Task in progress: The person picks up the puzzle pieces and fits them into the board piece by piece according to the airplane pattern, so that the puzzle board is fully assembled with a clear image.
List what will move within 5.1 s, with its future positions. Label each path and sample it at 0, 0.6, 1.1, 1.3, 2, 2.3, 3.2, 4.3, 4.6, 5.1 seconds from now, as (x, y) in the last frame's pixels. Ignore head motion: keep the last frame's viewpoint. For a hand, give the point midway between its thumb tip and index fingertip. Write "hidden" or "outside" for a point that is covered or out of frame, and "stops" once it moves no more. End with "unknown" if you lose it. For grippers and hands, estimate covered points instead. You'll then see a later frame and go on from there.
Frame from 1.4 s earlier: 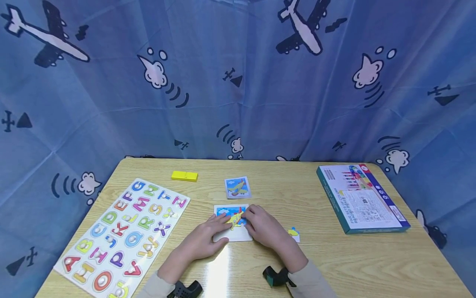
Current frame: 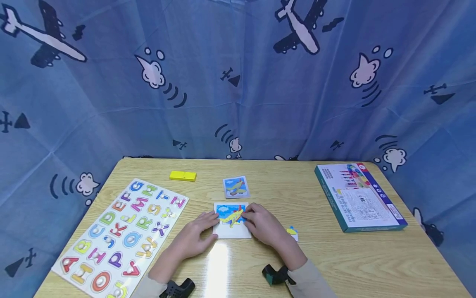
mostly white corner puzzle piece: hidden (261, 235) (266, 234) (265, 234) (255, 233) (245, 235) (222, 229) stops
right hand: (250, 218) (264, 225) (271, 235) (272, 234) (264, 233) (254, 234) (232, 229) (232, 229) (242, 226) (274, 229)

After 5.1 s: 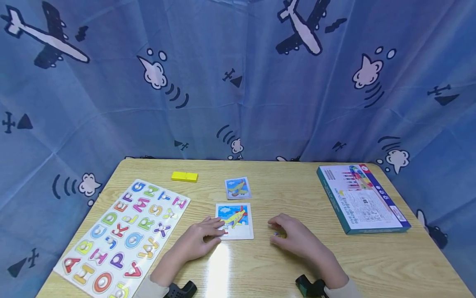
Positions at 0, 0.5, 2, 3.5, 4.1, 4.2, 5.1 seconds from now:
yellow puzzle piece with airplane wheels: (280, 239) (280, 239) (253, 232) (232, 231) (232, 231) (232, 231) (236, 230)
left hand: (232, 235) (232, 235) (232, 235) (231, 235) (235, 234) (238, 235) (242, 236)
right hand: (276, 230) (289, 239) (262, 230) (241, 229) (242, 229) (242, 229) (252, 223)

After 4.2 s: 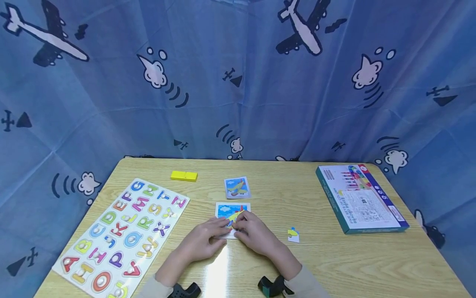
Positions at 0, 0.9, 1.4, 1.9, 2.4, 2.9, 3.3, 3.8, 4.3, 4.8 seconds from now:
yellow, blue and white corner puzzle piece: (293, 235) (293, 235) (293, 235) (293, 234) (293, 235) (294, 234) (293, 232) (284, 228) (260, 228) (247, 230)
right hand: (241, 228) (252, 222) (277, 223) (300, 230) (301, 235) (302, 235) (302, 232) (292, 228) (270, 228) (257, 229)

